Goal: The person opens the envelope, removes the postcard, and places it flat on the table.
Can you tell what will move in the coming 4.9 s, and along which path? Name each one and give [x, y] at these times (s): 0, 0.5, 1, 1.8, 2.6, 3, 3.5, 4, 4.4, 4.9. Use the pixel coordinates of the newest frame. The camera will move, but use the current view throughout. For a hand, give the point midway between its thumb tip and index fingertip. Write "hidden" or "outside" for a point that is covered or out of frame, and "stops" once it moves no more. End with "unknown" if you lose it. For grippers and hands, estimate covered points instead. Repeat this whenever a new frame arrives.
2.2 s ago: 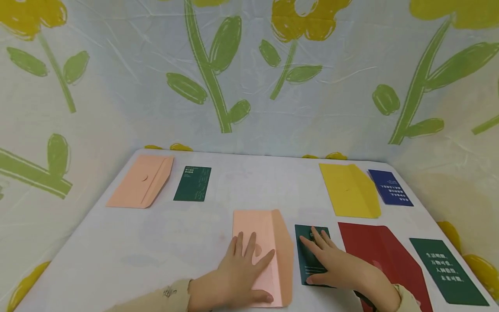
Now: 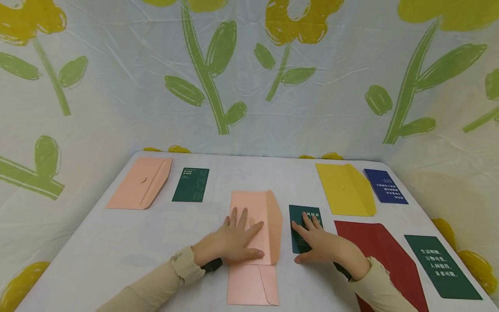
pink envelope: [254, 226] [253, 216] [252, 207] [249, 195] [246, 185] stops
dark green postcard: [306, 229] [304, 220] [300, 211] [295, 197] [291, 188] stops
pink envelope: [253, 277] [253, 277] [253, 277] [253, 277] [253, 277] [251, 259] stops
right hand: [294, 243] [291, 232] [288, 221] [283, 205] [280, 194] stops

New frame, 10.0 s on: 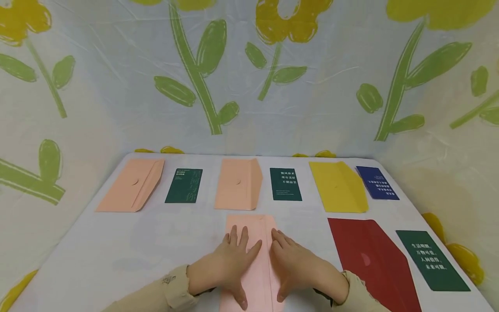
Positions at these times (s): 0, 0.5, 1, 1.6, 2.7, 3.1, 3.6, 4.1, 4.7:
left hand: [255, 276] [259, 276] [259, 278] [274, 268] [273, 261] [272, 260] [273, 257] [271, 259] [267, 258]

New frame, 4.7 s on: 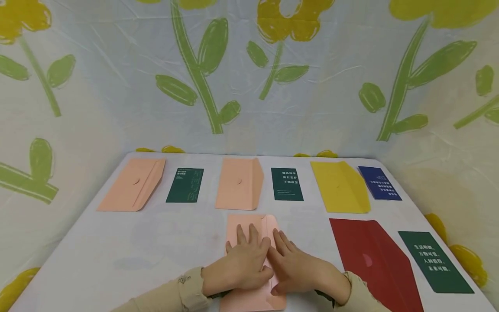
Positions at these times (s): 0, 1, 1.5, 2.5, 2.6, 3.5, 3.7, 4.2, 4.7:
right hand: [266, 269] [262, 262] [267, 260] [276, 248] [276, 247] [273, 253] [274, 254] stops

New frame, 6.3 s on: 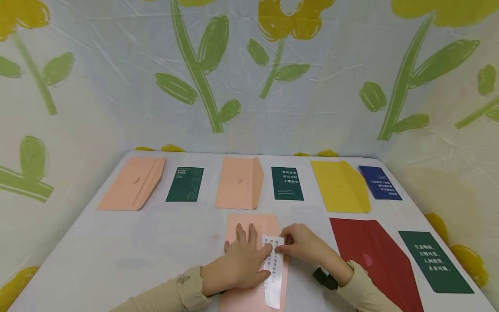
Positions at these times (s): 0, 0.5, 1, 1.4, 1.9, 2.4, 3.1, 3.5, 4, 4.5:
pink envelope: [253, 261] [252, 261] [250, 261] [247, 262] [238, 264] [232, 265] [218, 267] [216, 267] [210, 267] [198, 267]
white and green postcard: [272, 271] [274, 270] [279, 268] [284, 267] [295, 269] [296, 270] [295, 270] [295, 270] [290, 272] [276, 273]
left hand: [273, 262] [272, 262] [272, 266] [268, 270] [260, 274] [251, 277] [238, 280] [239, 282] [232, 280] [210, 273]
right hand: [278, 251] [284, 252] [291, 252] [297, 252] [304, 251] [297, 254] [290, 280] [289, 280] [282, 284] [267, 286]

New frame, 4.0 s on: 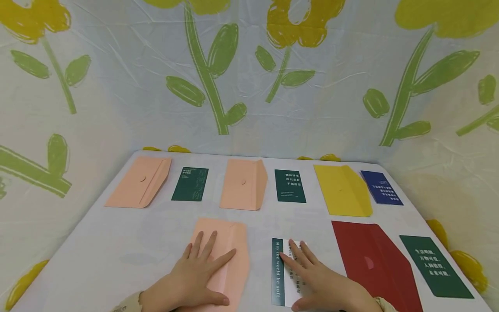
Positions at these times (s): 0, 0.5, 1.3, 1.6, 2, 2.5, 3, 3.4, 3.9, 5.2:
pink envelope: [215, 264] [203, 264] [182, 263] [174, 264] [161, 264] [139, 264] [117, 264] [104, 265] [97, 262] [94, 261]
white and green postcard: [292, 271] [279, 272] [250, 273] [239, 273] [227, 272] [209, 271] [193, 271] [179, 268] [166, 267] [163, 268]
left hand: [236, 278] [215, 270] [187, 267] [177, 268] [163, 267] [142, 266] [118, 269] [106, 264] [101, 261] [109, 259]
right hand: [285, 282] [270, 284] [243, 285] [233, 285] [217, 284] [199, 285] [181, 284] [167, 281] [152, 279] [149, 279]

